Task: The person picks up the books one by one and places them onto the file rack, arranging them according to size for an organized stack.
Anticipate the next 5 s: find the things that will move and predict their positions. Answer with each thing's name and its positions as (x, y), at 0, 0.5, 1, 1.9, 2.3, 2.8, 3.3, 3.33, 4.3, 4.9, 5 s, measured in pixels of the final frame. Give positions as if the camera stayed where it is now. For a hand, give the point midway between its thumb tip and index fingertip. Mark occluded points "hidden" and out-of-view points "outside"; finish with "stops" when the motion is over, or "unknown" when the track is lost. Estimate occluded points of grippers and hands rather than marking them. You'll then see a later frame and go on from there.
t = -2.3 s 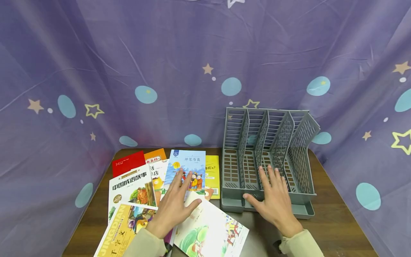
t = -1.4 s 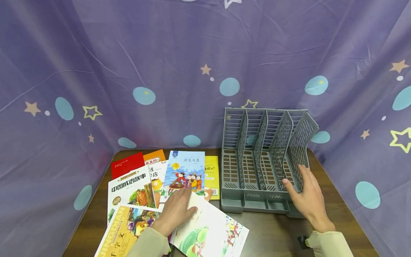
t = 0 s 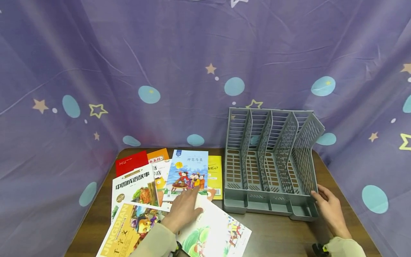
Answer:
cream book with green and red illustration: (211, 231) (211, 231) (212, 231) (216, 231) (222, 231) (226, 233) (224, 238) (225, 239) (233, 236) (230, 206) (229, 201)
left hand: (196, 197) (195, 196) (193, 198) (199, 197) (208, 196) (214, 198) (205, 208) (205, 209) (199, 209) (195, 182) (192, 179)
right hand: (310, 187) (309, 188) (309, 189) (310, 189) (309, 189) (309, 190) (310, 189) (310, 189) (311, 178) (260, 196) (248, 208)

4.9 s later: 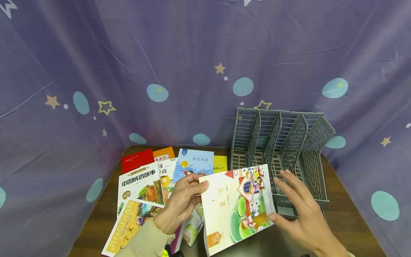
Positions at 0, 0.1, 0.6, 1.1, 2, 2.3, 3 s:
cream book with green and red illustration: (238, 207) (237, 202) (229, 187) (228, 185) (233, 186) (234, 186) (254, 171)
left hand: (202, 182) (200, 179) (194, 172) (196, 173) (196, 176) (197, 175) (182, 188)
right hand: (269, 198) (256, 210) (227, 214) (233, 196) (239, 193) (240, 193) (256, 184)

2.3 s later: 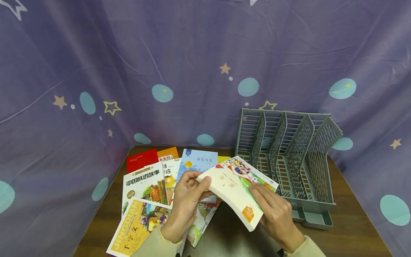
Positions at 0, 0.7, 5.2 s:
cream book with green and red illustration: (239, 188) (259, 173) (239, 145)
left hand: (202, 176) (186, 189) unknown
right hand: (245, 194) (262, 186) (230, 157)

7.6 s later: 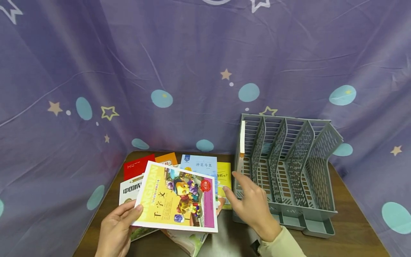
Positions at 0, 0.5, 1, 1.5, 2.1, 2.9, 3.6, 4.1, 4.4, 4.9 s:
yellow book with magenta stripe: (177, 198) (188, 185) (194, 183) (199, 182) (199, 180) (212, 175) (249, 169) (277, 167) (290, 168) (317, 173)
white book with cottage illustration: (130, 194) (130, 194) (130, 194) (130, 194) (130, 194) (130, 194) (130, 194) (144, 209) stops
left hand: (139, 203) (153, 192) (162, 190) (174, 191) (195, 195) (195, 207) (148, 214) (122, 218) stops
right hand: (225, 181) (203, 200) (197, 200) (201, 195) (207, 196) (213, 197) (242, 189) (267, 187) (279, 188) (304, 191)

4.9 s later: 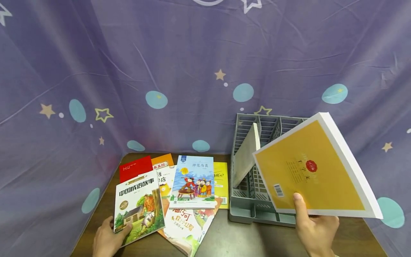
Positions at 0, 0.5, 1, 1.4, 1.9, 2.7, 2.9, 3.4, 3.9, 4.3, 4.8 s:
yellow book with magenta stripe: (311, 170) (326, 168) (325, 168) (315, 168) (300, 158) (288, 154) (288, 154) (286, 152) (284, 150) (284, 150) (279, 151)
right hand: (299, 188) (314, 187) (312, 187) (306, 188) (295, 177) (283, 171) (282, 170) (279, 170) (277, 168) (276, 167) (270, 168)

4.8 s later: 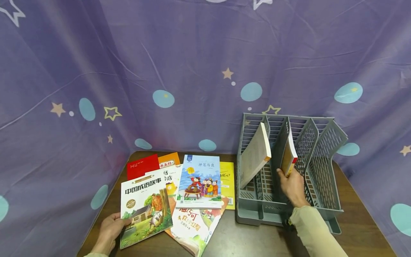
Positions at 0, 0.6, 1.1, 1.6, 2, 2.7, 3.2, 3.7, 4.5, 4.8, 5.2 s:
white book with cottage illustration: (146, 207) (145, 207) (143, 207) (142, 205) (148, 202) (178, 196) (196, 190) (216, 189) (229, 189) (237, 192) (262, 190)
left hand: (125, 216) (123, 215) (118, 215) (117, 212) (122, 207) (151, 202) (170, 203) (201, 214) (223, 232) (226, 235) (202, 215)
right hand: (278, 169) (279, 171) (282, 176) (284, 181) (278, 188) (253, 195) (221, 203) (207, 202) (221, 203) (232, 202) (256, 201)

